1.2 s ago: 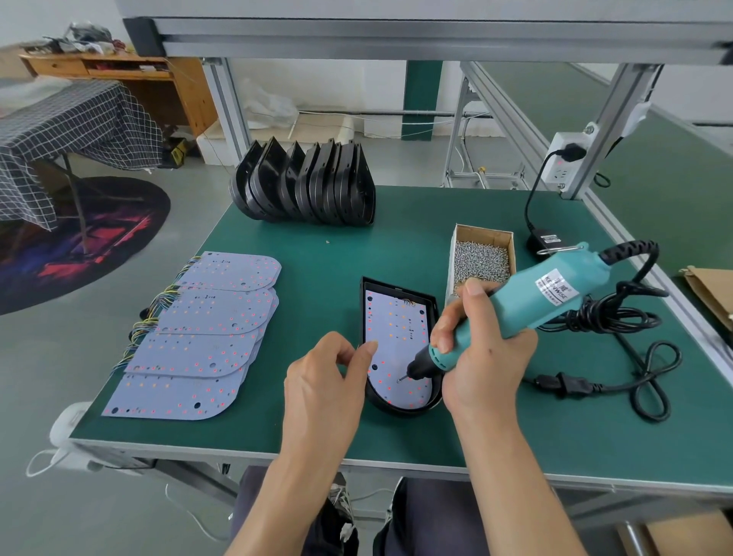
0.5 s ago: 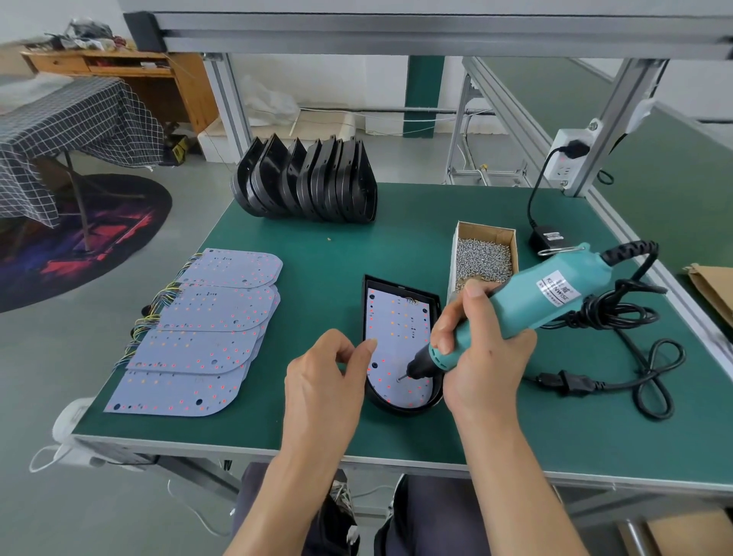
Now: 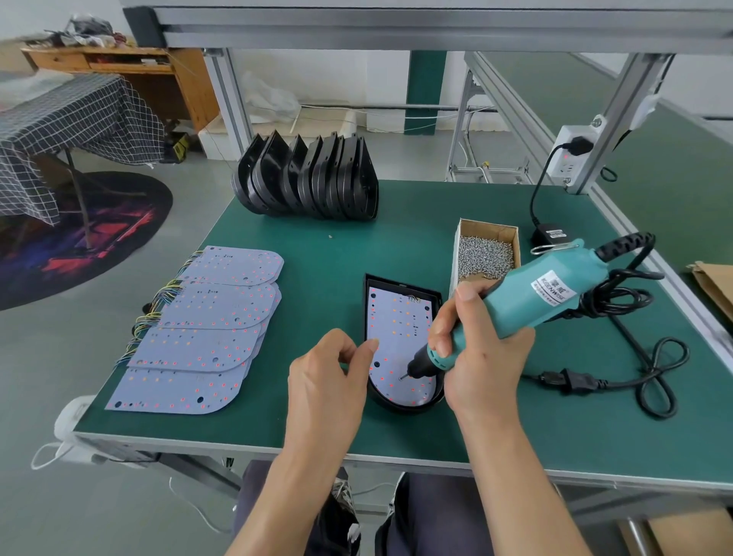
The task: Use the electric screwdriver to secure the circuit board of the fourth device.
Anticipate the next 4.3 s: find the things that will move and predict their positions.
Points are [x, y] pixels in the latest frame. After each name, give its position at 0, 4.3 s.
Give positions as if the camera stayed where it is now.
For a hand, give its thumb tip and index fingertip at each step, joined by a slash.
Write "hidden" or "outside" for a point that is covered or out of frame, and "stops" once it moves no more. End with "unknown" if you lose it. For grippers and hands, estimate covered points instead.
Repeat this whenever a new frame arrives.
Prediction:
teal electric screwdriver: [518, 303] [552, 261]
left hand: [371, 337]/[348, 371] [370, 316]/[355, 315]
right hand: [457, 285]/[465, 300] [525, 228]/[511, 241]

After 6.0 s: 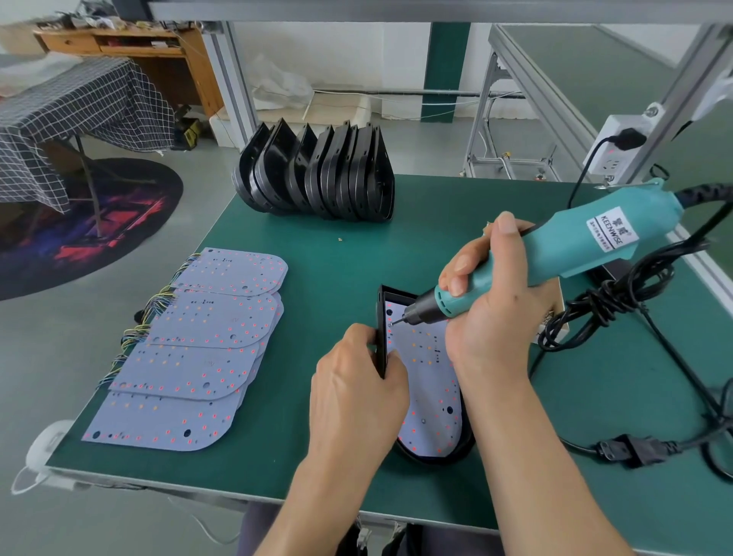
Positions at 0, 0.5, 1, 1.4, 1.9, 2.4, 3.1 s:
teal electric screwdriver: [545, 252] [544, 249] [541, 249] [561, 254] [661, 372] [650, 378] [651, 377]
left hand: [390, 349]/[386, 355] [394, 350]/[389, 355] [393, 351]/[387, 354] [384, 353]/[378, 364] [415, 292]/[417, 298] [491, 277]/[501, 291] [518, 288]/[506, 291]
right hand: [495, 220]/[491, 240] [491, 213]/[491, 238] [487, 216]/[491, 240] [505, 218]/[500, 236] [649, 324]/[626, 336] [636, 333]/[616, 344] [637, 335]/[617, 345]

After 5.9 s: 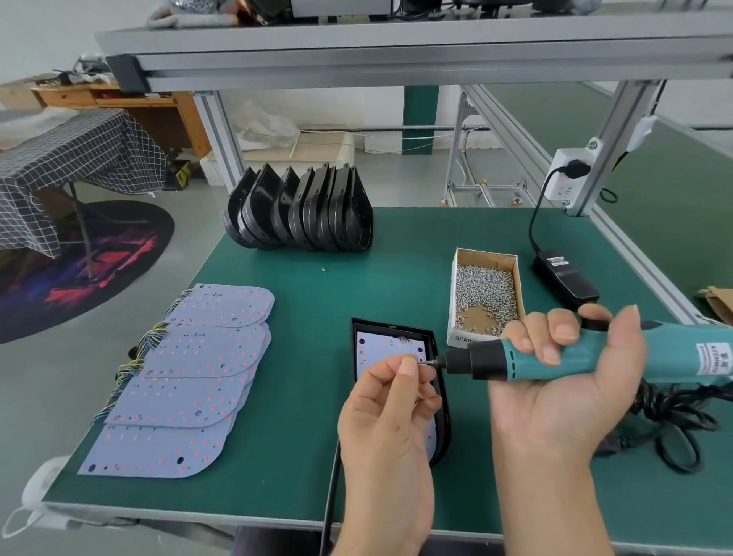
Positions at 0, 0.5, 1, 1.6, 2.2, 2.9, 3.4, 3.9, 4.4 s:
teal electric screwdriver: hidden hidden [585, 315] [555, 299] [541, 299] [532, 298] [527, 296] stops
small silver screw: [421, 362] [424, 364] [430, 347] [429, 356] [426, 356] hidden hidden hidden hidden
left hand: [409, 365]/[419, 365] [415, 365]/[421, 362] [364, 368]/[335, 354] [373, 375]/[355, 372] stops

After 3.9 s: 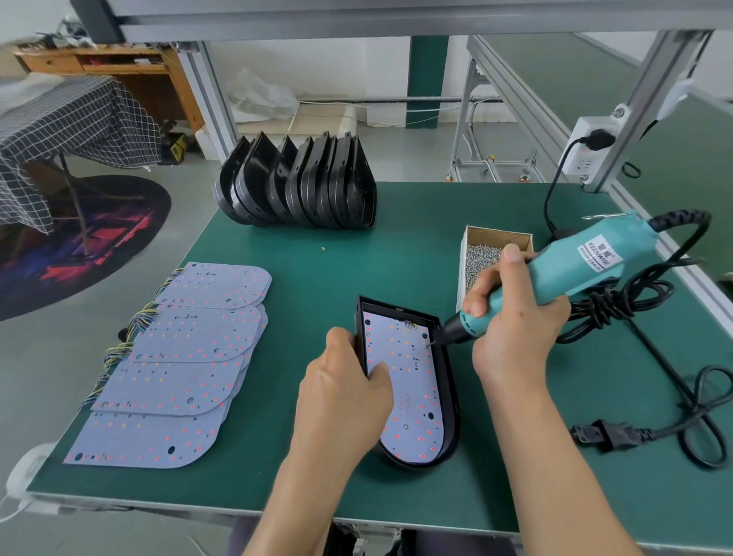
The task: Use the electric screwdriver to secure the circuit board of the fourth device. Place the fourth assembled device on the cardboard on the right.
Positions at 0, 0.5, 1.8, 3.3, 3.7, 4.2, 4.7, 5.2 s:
teal electric screwdriver: [547, 280] [548, 281] [541, 356] [558, 355] stops
black casing with fitted circuit board: [405, 382] [405, 383] [388, 402] hidden hidden outside outside outside
left hand: [375, 356]/[358, 353] [374, 358]/[355, 354] [355, 347]/[341, 333] [319, 361]/[352, 368] [190, 288]/[228, 252] [410, 492]/[383, 517] [445, 426]/[447, 470] outside
right hand: [505, 248]/[506, 265] [510, 250]/[500, 264] [533, 362]/[587, 324] outside/[373, 429] [407, 543]/outside [537, 431]/[480, 408] outside/[561, 395] outside

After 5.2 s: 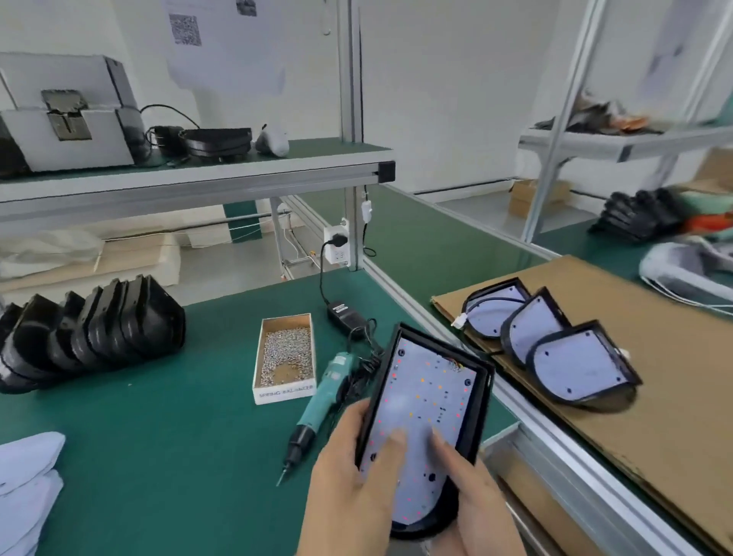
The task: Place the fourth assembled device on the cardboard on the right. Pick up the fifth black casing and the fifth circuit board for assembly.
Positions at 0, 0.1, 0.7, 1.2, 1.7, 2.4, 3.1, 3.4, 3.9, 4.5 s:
black casing with fitted circuit board: [421, 426] [457, 426] hidden hidden [647, 408] hidden hidden hidden hidden hidden
empty black plastic casing: [164, 314] [164, 314] [164, 314] [164, 314] [164, 314] [164, 314] [162, 311] [173, 310] [180, 398] [177, 455]
left hand: [401, 437]/[398, 405] [438, 429]/[430, 402] unknown
right hand: [424, 436]/[390, 417] [459, 438]/[420, 417] unknown

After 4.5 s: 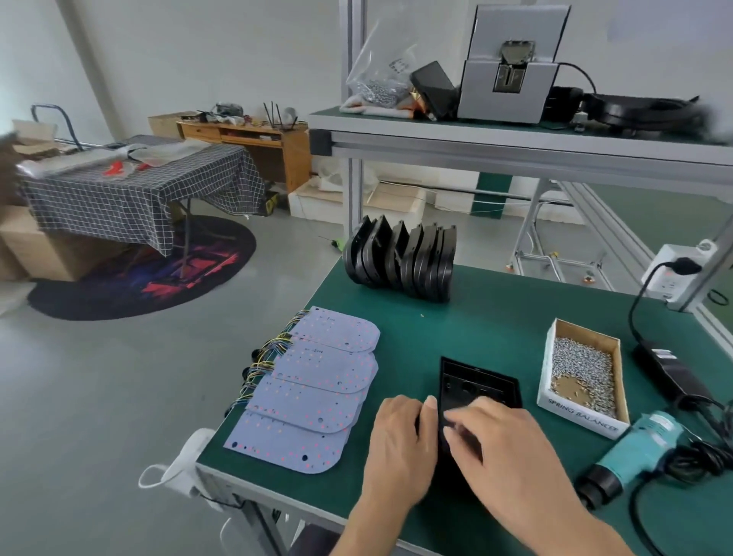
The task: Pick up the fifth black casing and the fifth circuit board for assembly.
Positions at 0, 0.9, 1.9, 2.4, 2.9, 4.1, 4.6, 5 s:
empty black plastic casing: [479, 413] [474, 429] [474, 429] [474, 429] [474, 429] [474, 429] [484, 429] [444, 401]
white circuit board with black cable: [337, 331] [333, 331] [297, 198] [531, 176] [522, 352] [541, 402] [515, 388] [509, 415]
left hand: [424, 399]/[417, 433] [345, 386]/[328, 363] [216, 347]/[183, 336] [193, 313]/[209, 337] [338, 285]/[328, 324] [512, 294]/[506, 312] [456, 414]/[436, 423] [410, 387]/[407, 380]
right hand: [447, 449]/[443, 438] [326, 342]/[346, 323] [299, 199]/[298, 225] [579, 182]/[519, 175] [514, 369]/[539, 366] [433, 395]/[430, 406] [513, 355]/[511, 355] [490, 358]/[487, 358]

